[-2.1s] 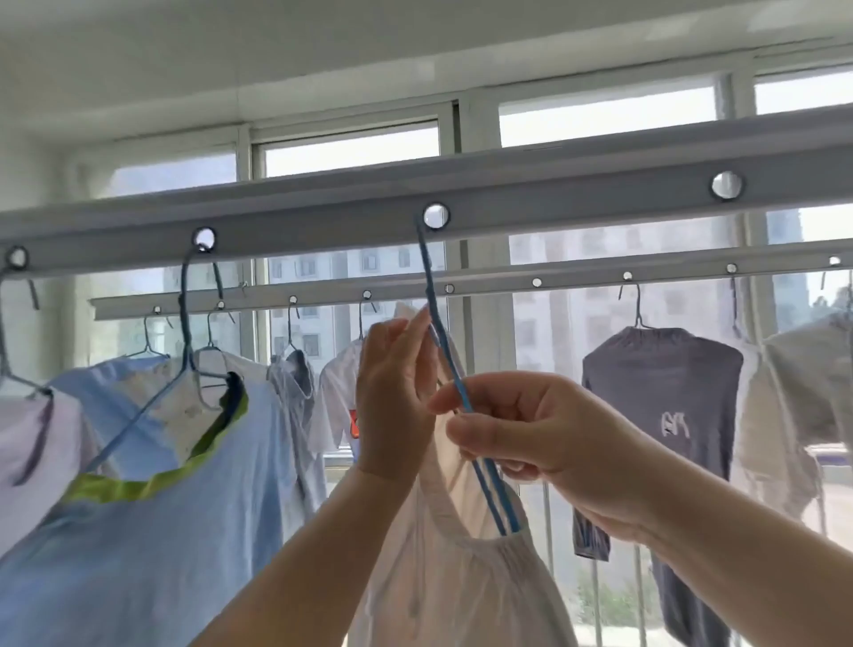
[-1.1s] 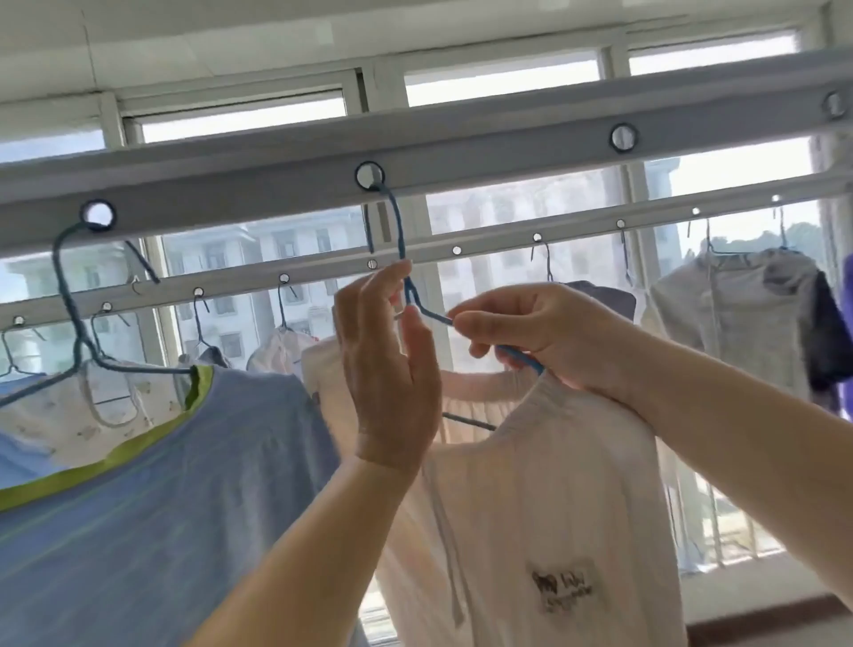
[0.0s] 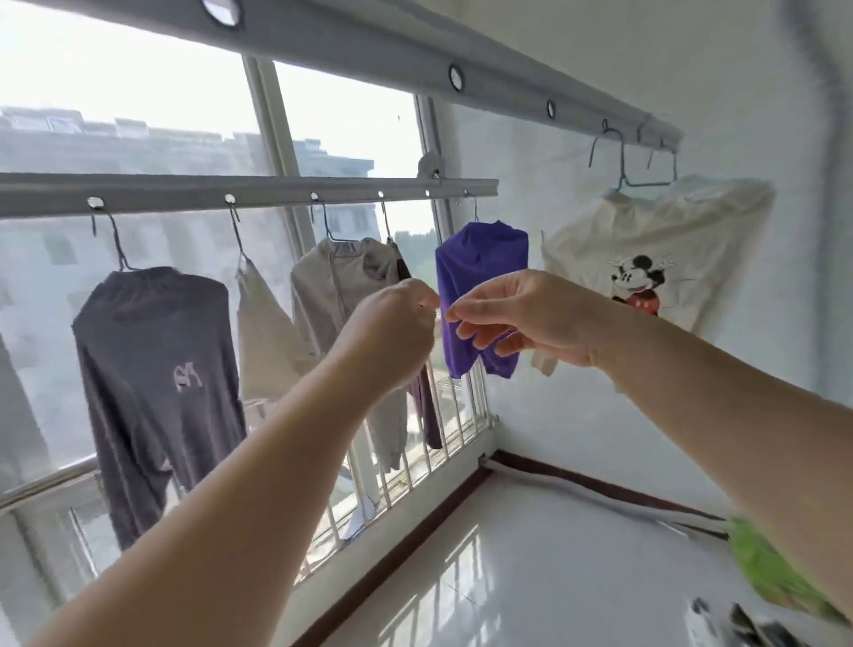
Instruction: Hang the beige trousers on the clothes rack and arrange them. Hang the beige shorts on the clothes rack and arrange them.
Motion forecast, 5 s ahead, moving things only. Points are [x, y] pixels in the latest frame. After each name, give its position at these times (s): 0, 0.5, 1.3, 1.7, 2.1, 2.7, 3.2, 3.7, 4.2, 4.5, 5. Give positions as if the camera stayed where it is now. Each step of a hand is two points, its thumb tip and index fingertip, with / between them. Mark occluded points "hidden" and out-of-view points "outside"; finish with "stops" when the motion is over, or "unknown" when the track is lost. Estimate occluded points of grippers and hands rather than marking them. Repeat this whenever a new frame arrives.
beige Mickey Mouse shorts on blue hanger: [653, 260] [653, 260] [580, 279] [583, 271] [617, 231] [643, 448] [612, 506] [632, 513] [615, 509] [602, 519] [538, 507]
left hand: [429, 301]/[444, 299] [555, 261]/[568, 255] [525, 222]/[536, 218] [538, 224]/[545, 217] [561, 221]/[569, 217] [608, 396]/[620, 385] [599, 476]/[591, 480] [592, 492]/[595, 476] [582, 492]/[576, 445] [564, 478]/[559, 481] [479, 477]/[482, 476]
right hand: [450, 306]/[444, 322] [608, 228]/[600, 229] [587, 195]/[595, 192] [591, 179]/[603, 184] [638, 153]/[636, 171] [620, 378]/[631, 388] [611, 437]/[617, 437] [605, 467]/[607, 474] [598, 463]/[598, 467] [592, 452]/[589, 453] [559, 430]/[574, 448]

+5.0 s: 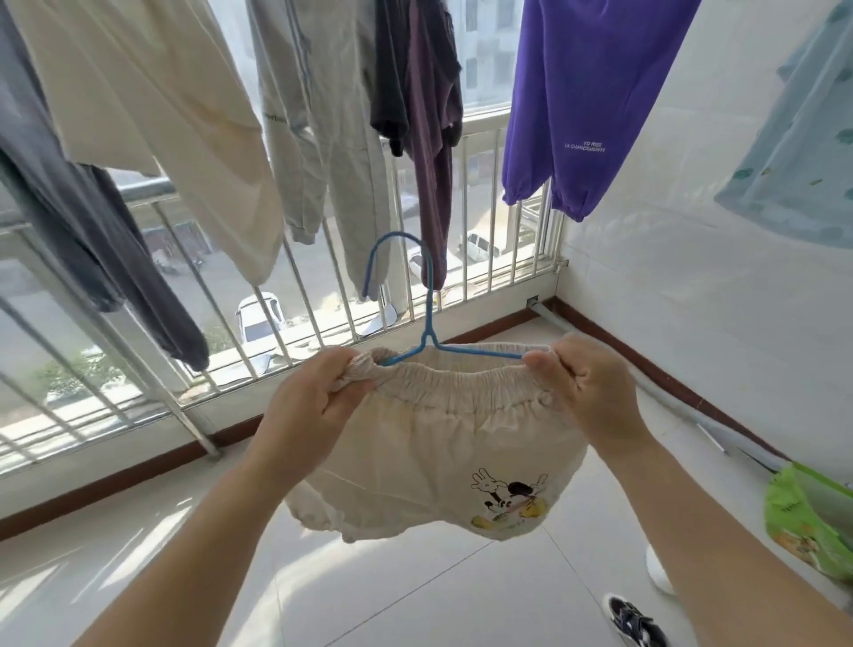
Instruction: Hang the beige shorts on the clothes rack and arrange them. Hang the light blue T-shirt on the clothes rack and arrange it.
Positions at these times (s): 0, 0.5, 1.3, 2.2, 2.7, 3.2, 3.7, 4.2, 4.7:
beige Mickey Mouse shorts on blue hanger: [440, 447] [221, 459] hidden hidden hidden hidden hidden hidden hidden
left hand: [368, 376]/[367, 379] [35, 345]/[48, 323] unknown
right hand: [534, 349]/[552, 381] [264, 352]/[261, 314] unknown

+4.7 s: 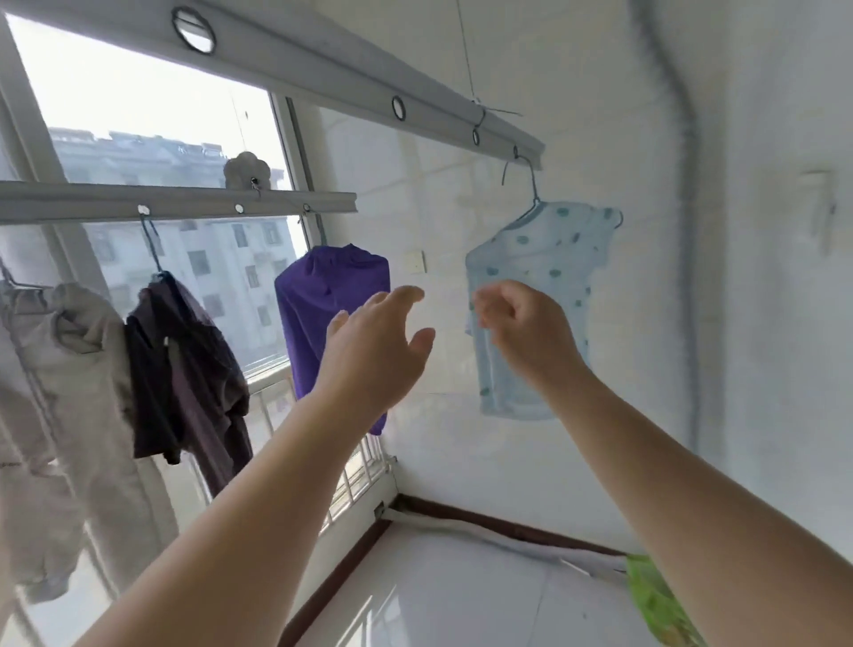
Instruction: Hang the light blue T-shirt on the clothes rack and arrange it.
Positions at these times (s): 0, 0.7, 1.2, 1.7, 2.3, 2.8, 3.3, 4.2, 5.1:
light blue patterned T-shirt on blue hanger: [540, 287] [540, 287] [481, 262] [504, 257] [528, 237] [512, 251] [513, 243] stops
left hand: [431, 320]/[421, 282] [467, 274]/[460, 252] [460, 244]/[463, 248] [503, 238]/[516, 236] [499, 239]/[479, 250] [500, 215]/[503, 210] [472, 255]/[468, 259] [476, 223]/[469, 240] [441, 240]/[441, 247]
right hand: [478, 285]/[474, 290] [505, 249]/[505, 242] [514, 206]/[520, 211] [528, 205]/[533, 213] [537, 203]/[550, 205] [525, 206]/[537, 207] [530, 205]/[543, 208] [540, 224]/[547, 234] [536, 220]/[533, 226]

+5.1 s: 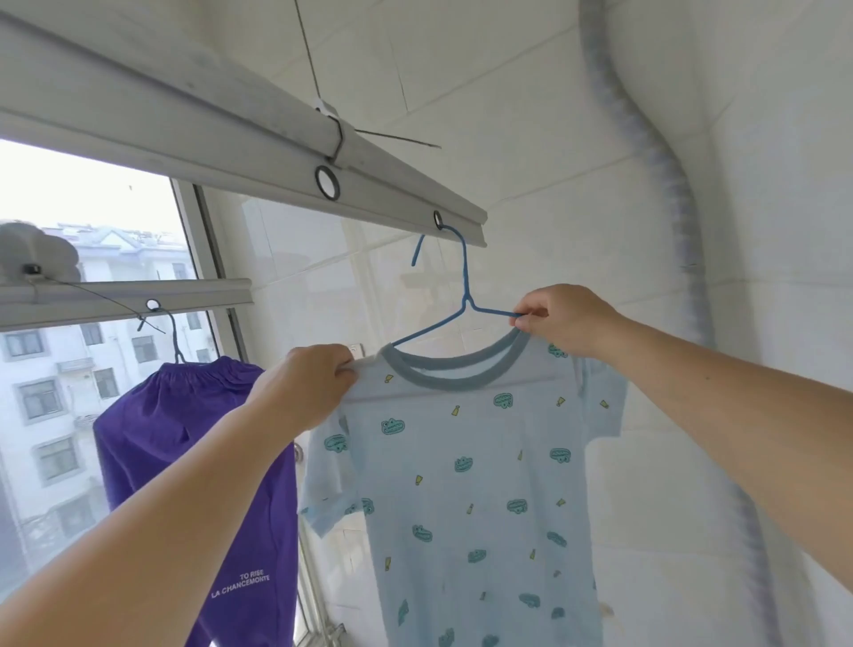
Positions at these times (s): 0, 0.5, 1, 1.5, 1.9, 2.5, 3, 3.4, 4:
light blue patterned T-shirt on blue hanger: [473, 487] [515, 457] [508, 510] outside hidden hidden hidden hidden hidden
left hand: [346, 361]/[347, 373] [407, 338]/[408, 313] [400, 383]/[395, 308] outside unknown
right hand: [513, 318]/[509, 327] [538, 270]/[532, 285] [528, 349]/[517, 356] [224, 557]/[207, 554] unknown

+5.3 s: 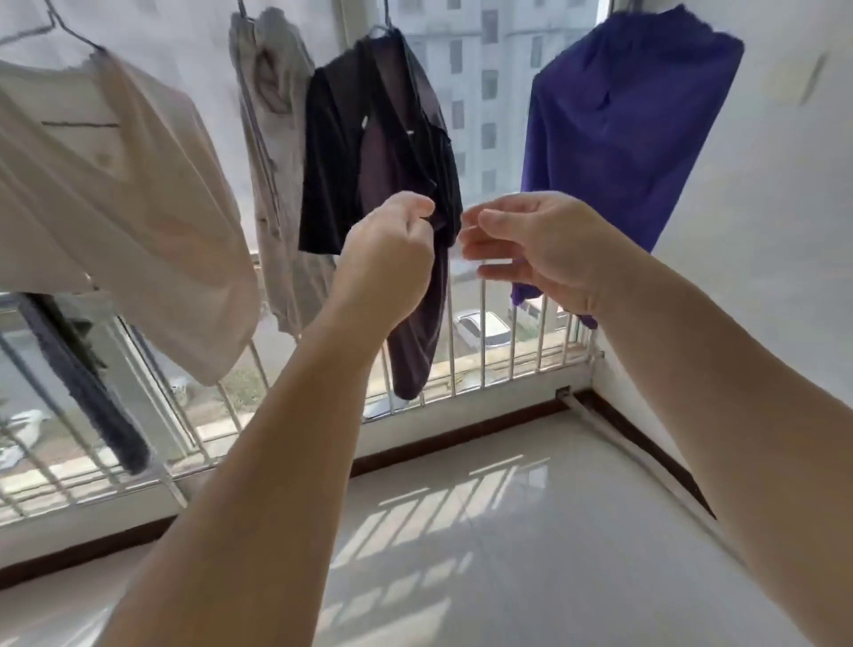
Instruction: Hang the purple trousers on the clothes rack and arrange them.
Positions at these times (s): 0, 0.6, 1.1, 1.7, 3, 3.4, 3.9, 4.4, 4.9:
purple trousers on blue hanger: [620, 147] [620, 147] [620, 147] [599, 147] [561, 301] [560, 316] [587, 311] [579, 313] [570, 326]
left hand: [415, 212]/[440, 199] [549, 245]/[561, 240] [562, 131]/[573, 124] [576, 62]/[576, 29] [565, 257]/[582, 262] [564, 252]/[541, 261] [562, 280]/[559, 278] [563, 266]/[572, 252] [557, 260]/[567, 257]
right hand: [478, 213]/[460, 220] [580, 260]/[569, 264] [577, 127]/[572, 124] [626, 3]/[637, 23] [594, 216]/[593, 225] [592, 261]/[601, 272] [601, 257]/[605, 265] [609, 247]/[611, 253] [602, 277]/[617, 266]

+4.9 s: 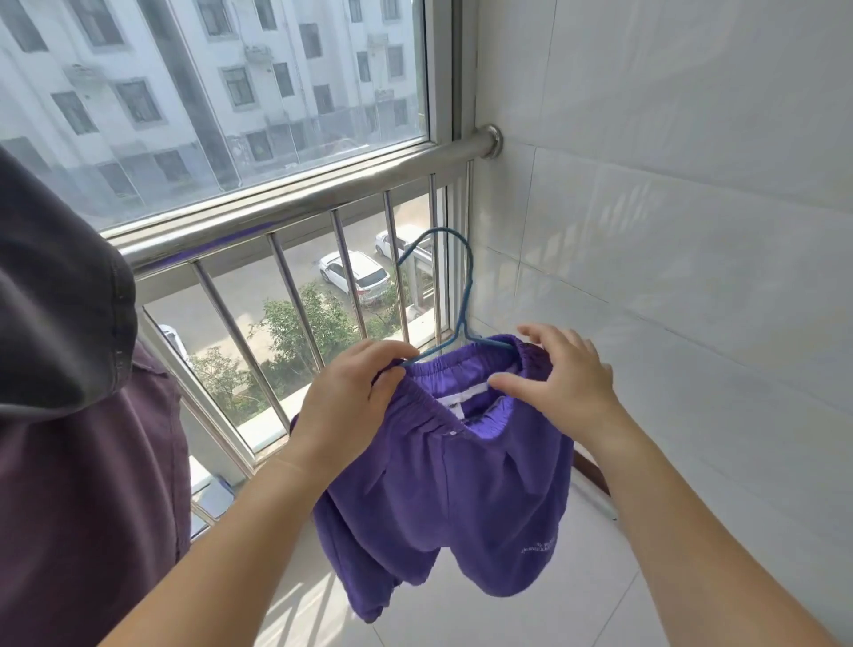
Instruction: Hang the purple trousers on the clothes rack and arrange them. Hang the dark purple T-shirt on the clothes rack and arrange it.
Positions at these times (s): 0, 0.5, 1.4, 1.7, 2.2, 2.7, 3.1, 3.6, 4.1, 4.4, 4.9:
purple trousers on blue hanger: [446, 474] [418, 459] [437, 349] [373, 222] outside outside hidden hidden hidden hidden hidden
dark purple T-shirt on blue hanger: [80, 407] [80, 407] [80, 407] [80, 407] [80, 407] [80, 407] [80, 407] outside outside outside [166, 397]
left hand: [395, 364]/[416, 349] [397, 382]/[417, 377] [251, 236]/[245, 204] [199, 102]/outside unknown
right hand: [489, 375]/[509, 334] [548, 340]/[528, 338] [516, 186]/[525, 184] outside unknown

